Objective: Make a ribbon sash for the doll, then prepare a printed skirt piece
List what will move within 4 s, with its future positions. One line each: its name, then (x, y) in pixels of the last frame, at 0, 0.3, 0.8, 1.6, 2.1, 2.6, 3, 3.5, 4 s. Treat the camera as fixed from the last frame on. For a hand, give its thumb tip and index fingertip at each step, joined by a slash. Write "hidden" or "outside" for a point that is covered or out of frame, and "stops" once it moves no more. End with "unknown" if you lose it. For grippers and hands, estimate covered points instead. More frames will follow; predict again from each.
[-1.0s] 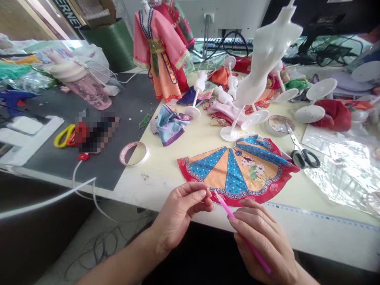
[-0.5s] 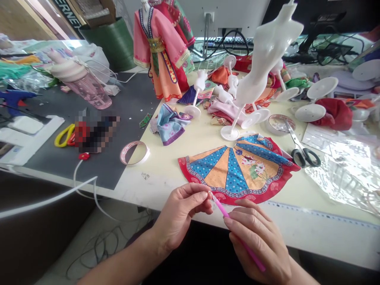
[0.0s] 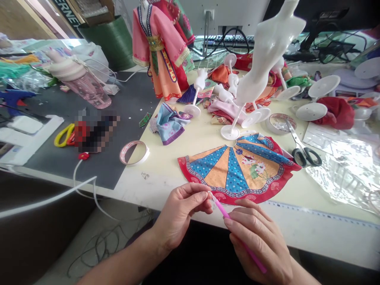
pink pen-shaped craft tool: (239, 234) (241, 232) (224, 205) (208, 197) (206, 196) (206, 196) (210, 196) stops
left hand: (209, 193)/(210, 191) (188, 180)/(193, 183) (185, 183)/(188, 183) (187, 187)/(193, 183) (187, 187)/(193, 183) (188, 188)/(193, 178) (188, 187)/(192, 177) (189, 185)/(193, 176) (187, 182)/(188, 180)
right hand: (236, 231)/(224, 225) (238, 230)/(228, 222) (224, 207)/(214, 199) (208, 200)/(199, 192) (206, 198)/(198, 192) (206, 198)/(198, 192) (210, 199)/(202, 192) stops

